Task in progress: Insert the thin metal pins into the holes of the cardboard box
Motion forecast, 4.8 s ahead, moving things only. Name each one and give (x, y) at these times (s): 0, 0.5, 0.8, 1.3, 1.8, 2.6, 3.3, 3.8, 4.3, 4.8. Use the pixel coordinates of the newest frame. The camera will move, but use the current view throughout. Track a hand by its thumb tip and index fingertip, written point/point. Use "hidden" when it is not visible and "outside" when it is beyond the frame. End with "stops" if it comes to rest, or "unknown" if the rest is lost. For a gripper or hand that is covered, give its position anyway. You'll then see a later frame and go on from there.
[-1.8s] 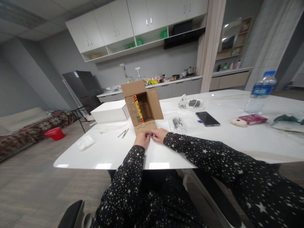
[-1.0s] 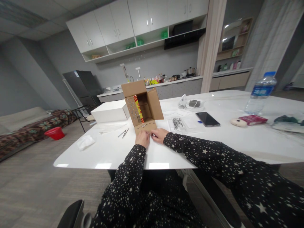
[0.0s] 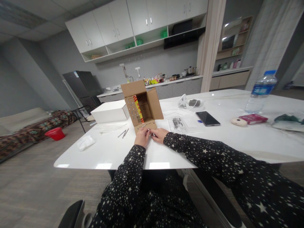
thin metal pin: (148, 130) (147, 129) (144, 126) (143, 126) (143, 125) (144, 126) (143, 125) (144, 126) stops
left hand: (149, 131)/(150, 130) (148, 130)/(149, 129) (145, 128)/(146, 126) (144, 128)/(145, 126) (144, 128)/(145, 126) (144, 127)/(146, 125) (144, 126)/(145, 125) (145, 126)/(146, 125) stops

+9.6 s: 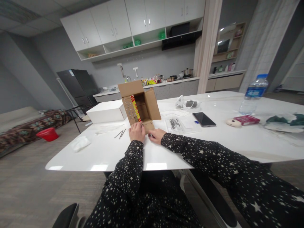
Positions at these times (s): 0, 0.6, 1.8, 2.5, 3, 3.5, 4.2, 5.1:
left hand: (143, 126)/(143, 123) (146, 130)/(145, 125) (147, 135)/(148, 136) (148, 136)/(149, 136) (146, 134)/(146, 133) (141, 131)/(142, 129) (133, 126)/(132, 125) (136, 126)/(137, 125)

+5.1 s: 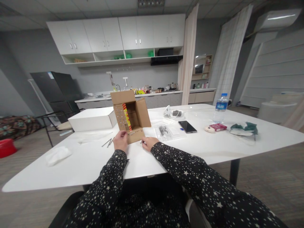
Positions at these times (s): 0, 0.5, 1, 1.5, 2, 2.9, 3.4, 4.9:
left hand: (127, 134)/(127, 133) (134, 140)/(135, 138) unknown

